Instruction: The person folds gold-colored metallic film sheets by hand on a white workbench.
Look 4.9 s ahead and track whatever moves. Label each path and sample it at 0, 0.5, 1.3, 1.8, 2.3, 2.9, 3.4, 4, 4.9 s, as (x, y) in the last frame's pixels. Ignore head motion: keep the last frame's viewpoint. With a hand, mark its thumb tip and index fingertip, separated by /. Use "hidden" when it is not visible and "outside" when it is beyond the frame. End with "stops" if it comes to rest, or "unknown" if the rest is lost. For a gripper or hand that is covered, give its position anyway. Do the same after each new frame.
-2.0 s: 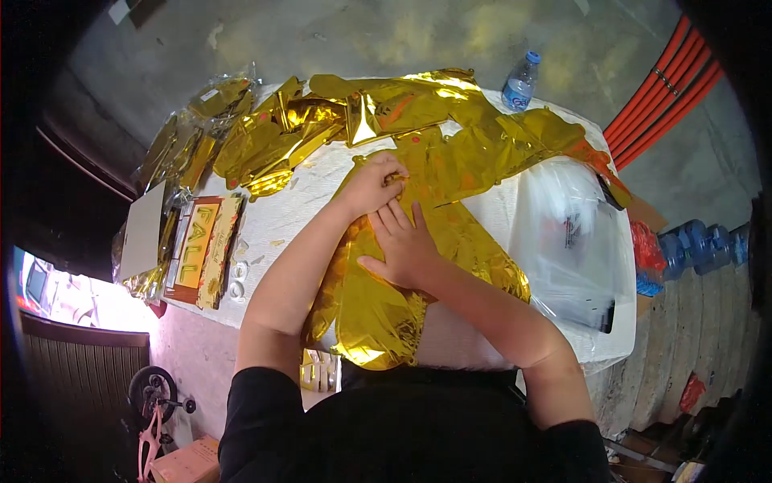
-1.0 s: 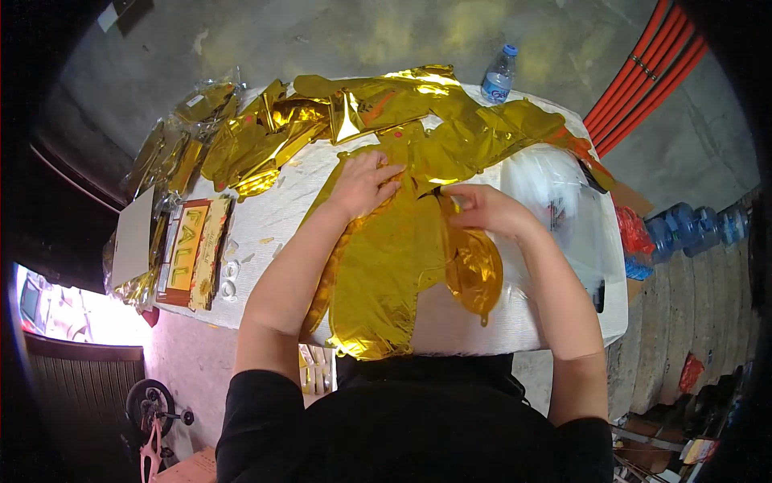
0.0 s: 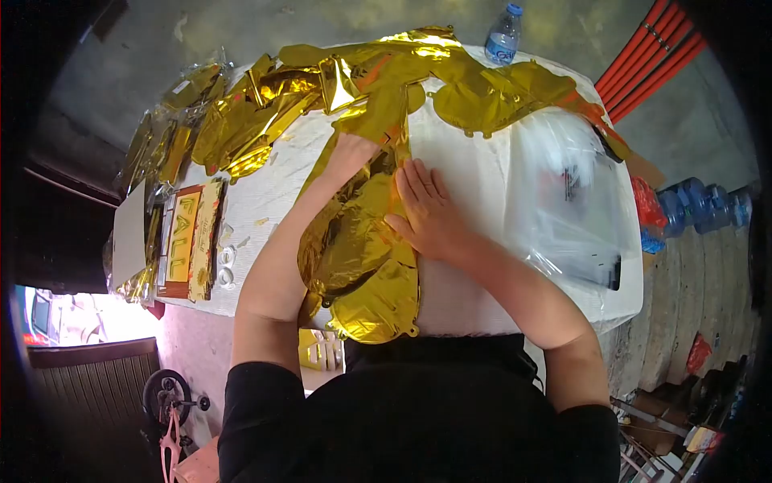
gold foil balloon sheet: (368, 235) (367, 231) (370, 217) (370, 212) (362, 222) (353, 225) (369, 224) (372, 220) (378, 219)
left hand: (376, 140)/(383, 129) (374, 142)/(394, 118) (399, 139)/(408, 125) (403, 121)/(407, 104) (360, 141)/(359, 123) (280, 283)/(258, 275) (326, 280)/(315, 277) (333, 236)/(333, 215) unknown
right hand: (390, 217)/(403, 170) (386, 227)/(401, 173) (384, 233)/(402, 176) (384, 233)/(400, 176) (387, 233)/(401, 175) (387, 236)/(399, 173) (386, 236)/(400, 173) (396, 233)/(398, 172) (390, 224)/(399, 173)

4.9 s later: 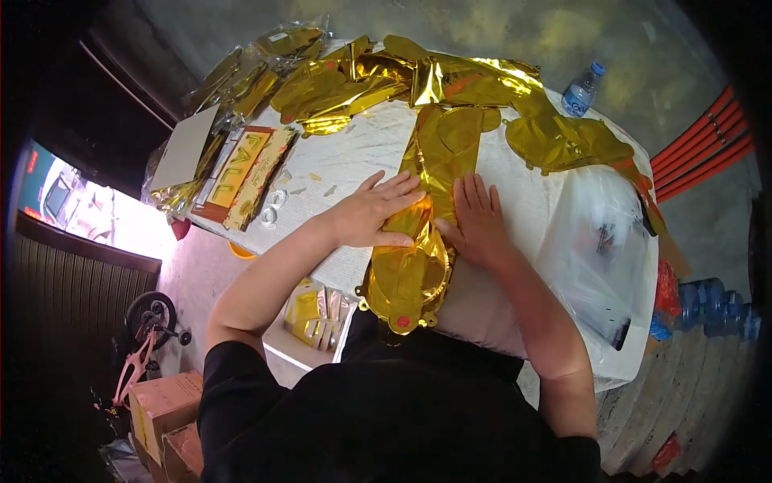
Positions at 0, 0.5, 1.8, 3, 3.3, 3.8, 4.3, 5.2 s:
gold foil balloon sheet: (429, 214) (431, 212) (426, 219) (427, 236) (426, 236) (422, 236) (420, 240) (434, 238)
right hand: (439, 220)/(460, 180) (434, 230)/(461, 180) (434, 237)/(459, 183) (480, 262)/(458, 224) (445, 272)/(422, 257) (440, 273)/(426, 253) (443, 276)/(430, 261) (461, 271)/(454, 259)

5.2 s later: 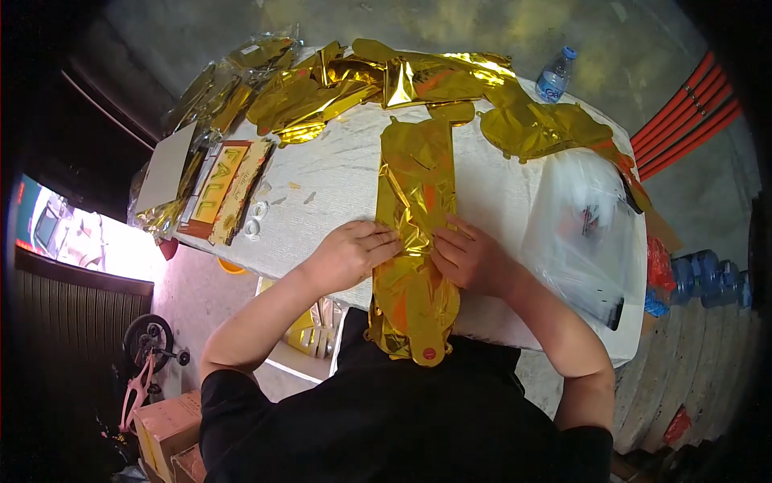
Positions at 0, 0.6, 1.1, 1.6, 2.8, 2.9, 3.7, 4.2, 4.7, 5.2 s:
gold foil balloon sheet: (415, 235) (415, 233) (416, 233) (416, 232) (416, 234) (416, 236) (418, 175) stops
left hand: (379, 261)/(395, 246) (379, 262)/(394, 249) (378, 263)/(394, 251) (381, 263)/(394, 250) (382, 258)/(395, 245) (383, 257)/(397, 245) (401, 200)/(393, 212) (405, 192)/(392, 201) (370, 199)/(380, 183) (375, 207)/(392, 191)
right hand: (445, 266)/(437, 254) (441, 265)/(430, 256) (452, 246)/(437, 233) (388, 213)/(386, 181) (458, 263)/(437, 237) (446, 263)/(426, 242) (445, 208)/(454, 218) (444, 202)/(456, 219) (448, 198)/(453, 212) (449, 197)/(455, 212)

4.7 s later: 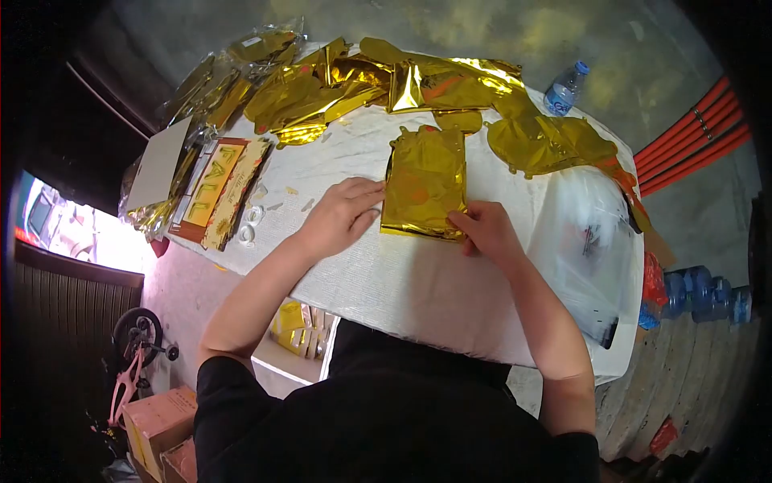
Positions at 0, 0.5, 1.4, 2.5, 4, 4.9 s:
left hand: (372, 210)/(383, 194) (376, 219)/(395, 203) (387, 211)/(410, 183) (391, 226)/(397, 160) (374, 195)/(386, 176) (402, 205)/(400, 168)
right hand: (452, 213)/(456, 227) (454, 212)/(459, 227) (455, 211)/(461, 229) (418, 233)/(433, 185) (423, 227)/(435, 184) (429, 238)/(439, 194)

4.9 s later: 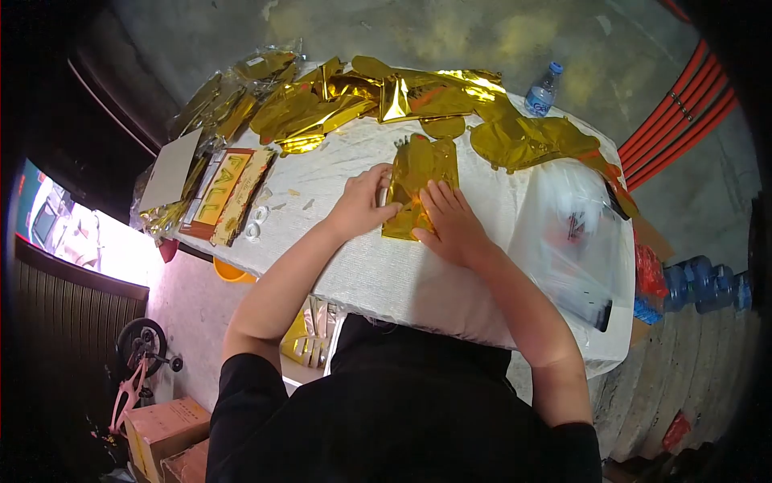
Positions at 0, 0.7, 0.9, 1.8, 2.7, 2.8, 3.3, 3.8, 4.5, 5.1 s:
gold foil balloon sheet: (421, 190) (420, 189) (421, 190) (417, 211) (412, 222) stops
left hand: (392, 201)/(390, 168) (394, 185)/(383, 151) (394, 178)/(384, 164) (389, 193)/(369, 190) (390, 203)/(385, 202) (391, 205)/(389, 202) (389, 201)/(378, 203) (376, 207)/(373, 210) (375, 216)/(376, 222) (380, 217)/(379, 210)
right hand: (418, 231)/(426, 190) (416, 232)/(426, 192) (415, 232)/(427, 192) (463, 183)/(460, 177) (448, 196)/(447, 203) (449, 195)/(446, 203) (441, 200)/(441, 205) stops

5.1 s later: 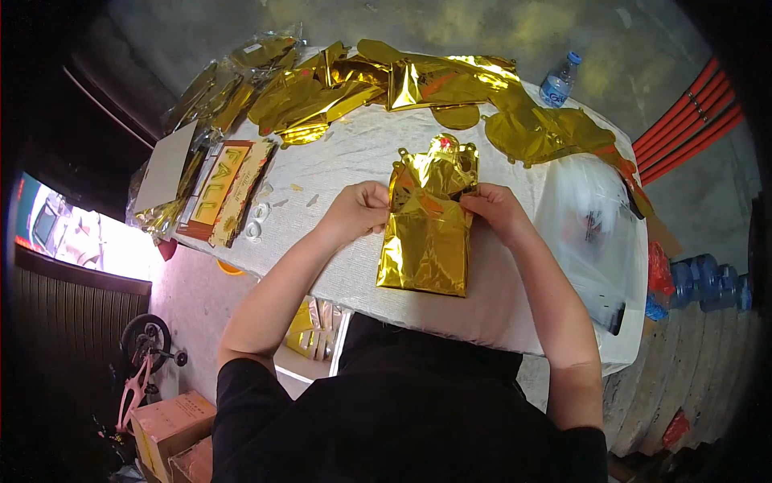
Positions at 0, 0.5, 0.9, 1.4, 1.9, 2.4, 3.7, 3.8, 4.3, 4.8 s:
left hand: (391, 214)/(390, 206) (387, 214)/(387, 198) (397, 249)/(406, 232) (417, 298)/(438, 269) (419, 300)/(441, 266) (442, 278)/(458, 246) (383, 244)/(384, 231) (370, 244)/(376, 228) (374, 249)/(389, 231) (391, 241)/(388, 207)
right hand: (461, 199)/(460, 204) (458, 201)/(457, 205) (458, 201)/(458, 204) (465, 192)/(463, 189) (466, 237)/(463, 221) (468, 237)/(462, 220) (427, 247)/(436, 198) (426, 248)/(436, 198) unknown

